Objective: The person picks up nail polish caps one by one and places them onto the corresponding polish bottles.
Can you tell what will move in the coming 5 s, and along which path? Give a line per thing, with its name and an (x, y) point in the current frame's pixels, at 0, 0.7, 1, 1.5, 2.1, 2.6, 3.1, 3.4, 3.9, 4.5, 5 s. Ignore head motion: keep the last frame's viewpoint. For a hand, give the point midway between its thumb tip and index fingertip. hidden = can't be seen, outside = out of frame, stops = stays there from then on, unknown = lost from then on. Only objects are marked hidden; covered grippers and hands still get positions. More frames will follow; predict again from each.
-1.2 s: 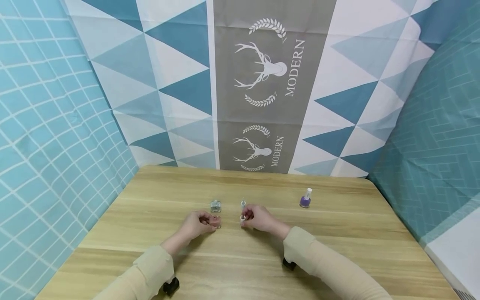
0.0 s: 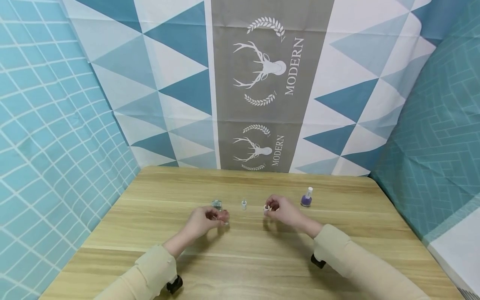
pink nail polish bottle: (223, 217) (228, 203) (231, 200) (239, 200) (250, 204) (257, 210) (265, 215) stops
white cap with pink brush: (266, 209) (283, 193) (290, 185) (299, 176) (304, 175) (295, 186) (289, 193) (289, 196) (287, 200) stops
left hand: (218, 222) (221, 209) (224, 204) (232, 204) (244, 207) (251, 214) (259, 219) (261, 220) stops
right hand: (261, 212) (278, 196) (285, 188) (295, 180) (299, 179) (294, 188) (288, 197) (287, 200) (285, 202) stops

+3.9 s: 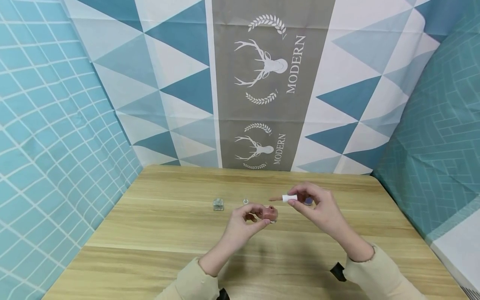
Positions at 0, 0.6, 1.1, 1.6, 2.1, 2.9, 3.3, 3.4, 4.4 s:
white cap with pink brush: (289, 198) (287, 199) (287, 199) (287, 201) (285, 202) (282, 203) stops
right hand: (286, 201) (284, 201) (283, 202) (282, 203) (278, 205) (274, 205) (274, 207) (273, 207) (274, 212)

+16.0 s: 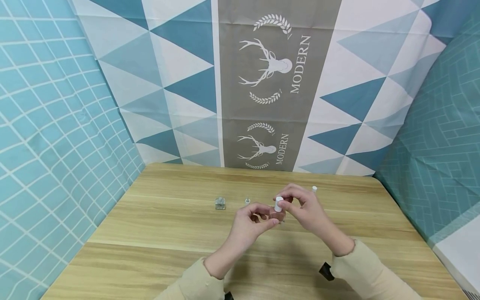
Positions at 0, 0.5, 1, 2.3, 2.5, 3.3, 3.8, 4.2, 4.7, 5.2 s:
pink nail polish bottle: (277, 215) (276, 213) (274, 213) (304, 199) (309, 201) (317, 206) (318, 209) (320, 212) stops
white cap with pink brush: (278, 204) (277, 204) (276, 204) (308, 190) (313, 192) (320, 199) (321, 202) (323, 205) stops
left hand: (272, 218) (272, 216) (271, 217) (226, 201) (220, 201) (214, 202) (215, 204) stops
right hand: (274, 204) (273, 203) (271, 203) (306, 189) (310, 192) (318, 197) (318, 200) (321, 203) stops

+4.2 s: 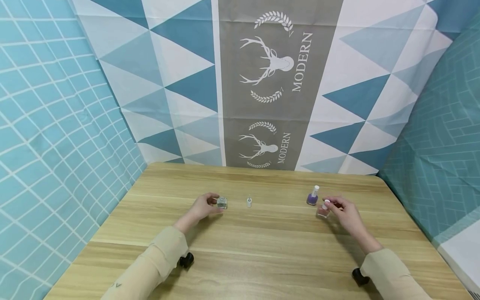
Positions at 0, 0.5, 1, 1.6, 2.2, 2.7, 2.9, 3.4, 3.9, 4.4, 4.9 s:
right hand: (323, 202) (323, 205) (323, 203) (309, 192) (283, 190) (264, 194) (259, 195) (250, 203) (245, 205) stops

